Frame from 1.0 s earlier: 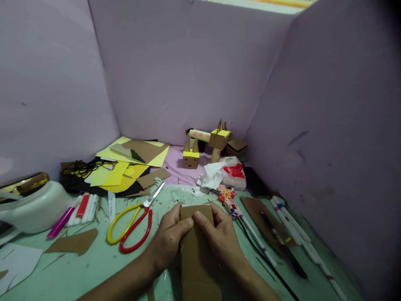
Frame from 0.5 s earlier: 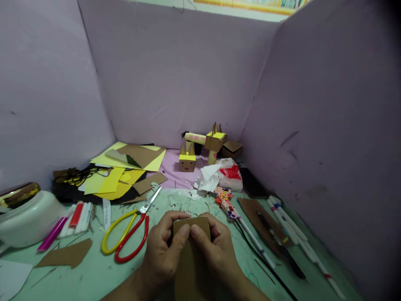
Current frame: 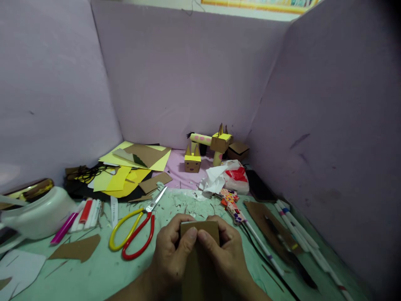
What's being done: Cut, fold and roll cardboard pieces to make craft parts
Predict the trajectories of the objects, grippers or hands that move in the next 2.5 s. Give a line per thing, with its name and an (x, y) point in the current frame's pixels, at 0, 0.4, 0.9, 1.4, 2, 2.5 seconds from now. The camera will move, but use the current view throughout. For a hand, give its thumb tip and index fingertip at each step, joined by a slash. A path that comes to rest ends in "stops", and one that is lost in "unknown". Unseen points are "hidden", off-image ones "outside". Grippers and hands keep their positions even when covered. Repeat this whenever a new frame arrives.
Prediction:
stacked brown cardboard strips: (200, 269) (207, 259) (248, 268) (210, 259) (205, 266) (202, 262)
left hand: (197, 226)/(195, 228) (191, 219)/(198, 221) (220, 264)/(210, 281) (199, 220)/(199, 217) (204, 229)/(202, 215) (197, 217)/(198, 230)
right hand: (199, 232)/(205, 242) (209, 213)/(201, 219) (231, 206)/(222, 222) (209, 208)/(208, 209) (205, 216)/(209, 223) (204, 220)/(210, 228)

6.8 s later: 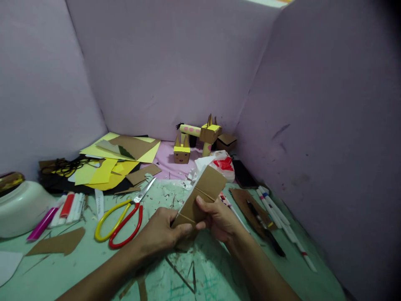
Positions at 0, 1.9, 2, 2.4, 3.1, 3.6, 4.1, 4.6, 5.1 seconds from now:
stacked brown cardboard strips: (198, 203) (200, 215) (199, 216) (189, 223) (168, 201) (166, 201) (175, 215) (177, 228) (172, 217)
left hand: (194, 229)/(188, 236) (190, 236)/(192, 236) (194, 224)/(192, 234) (192, 201)/(186, 216) (169, 179)/(169, 188) (168, 178)/(166, 188) (179, 189)/(177, 198) (187, 195)/(188, 205) (177, 192)/(175, 203)

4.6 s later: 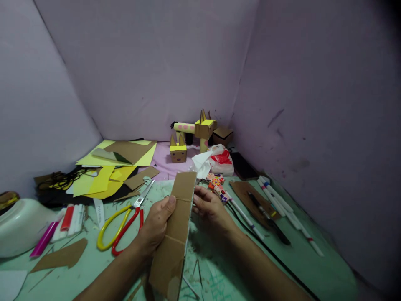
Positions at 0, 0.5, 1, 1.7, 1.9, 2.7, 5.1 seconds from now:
stacked brown cardboard strips: (175, 230) (171, 219) (171, 226) (172, 222) (172, 222) (174, 224) hidden
black pen: (267, 217) (267, 217) (267, 217) (275, 212) (299, 227) (231, 196) (236, 178)
left hand: (183, 195)/(186, 205) (173, 193)/(174, 204) (173, 199)/(172, 211) stops
right hand: (190, 197)/(189, 190) (208, 184)/(206, 185) (269, 214)/(267, 218) (268, 209)/(263, 198) (283, 208)/(279, 197) (216, 193)/(210, 192) (205, 173)/(203, 183)

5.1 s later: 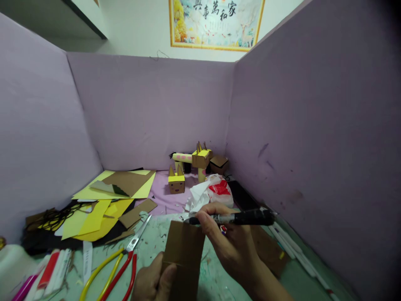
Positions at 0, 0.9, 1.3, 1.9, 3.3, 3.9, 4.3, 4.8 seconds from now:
stacked brown cardboard strips: hidden hidden (175, 275) (172, 281) stops
black pen: (231, 218) (248, 226) (267, 233) (232, 232) (235, 277) (234, 257) (233, 261) (236, 287)
right hand: (201, 214)/(199, 225) (216, 218)/(214, 228) (229, 220)/(226, 229) (207, 221)/(205, 227) (201, 259)/(199, 268) (204, 240)/(200, 245) (201, 243)/(199, 251) (201, 260)/(199, 272)

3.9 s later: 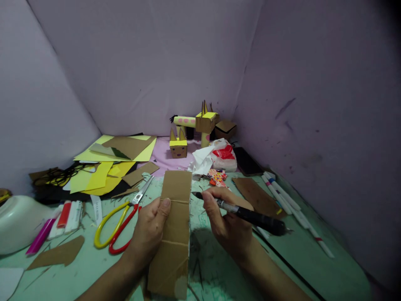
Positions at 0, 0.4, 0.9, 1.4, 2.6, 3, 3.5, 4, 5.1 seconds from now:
black pen: (238, 211) (237, 214) (238, 236) (242, 260) (248, 273) (250, 262) (260, 260) (245, 224) (241, 226)
right hand: (207, 196)/(203, 200) (204, 198)/(201, 205) (202, 213)/(200, 222) (205, 233)/(202, 244) (205, 248)/(206, 263) (208, 239)/(204, 248) (215, 240)/(210, 249) (211, 208)/(206, 212) (206, 206)/(203, 214)

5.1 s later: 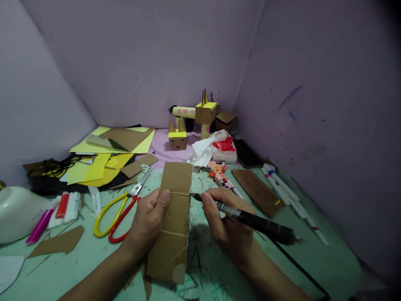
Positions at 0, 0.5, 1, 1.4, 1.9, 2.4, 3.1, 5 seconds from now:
stacked brown cardboard strips: (172, 218) (171, 218) (171, 218) (170, 216) (175, 217) (172, 218) (171, 215) (172, 203)
black pen: (241, 216) (241, 238) (244, 260) (248, 183) (219, 186) (215, 185) (217, 184) hidden
left hand: (174, 189)/(173, 204) (173, 190)/(173, 202) (172, 189)/(171, 205) (171, 187)/(174, 196) (177, 190)/(182, 196) (175, 190)/(179, 195) (173, 188)/(178, 193) (176, 194)/(175, 194)
right hand: (205, 197)/(202, 204) (203, 214)/(200, 223) (203, 239)/(201, 251) (224, 167)/(217, 164) (190, 193)/(196, 185) stops

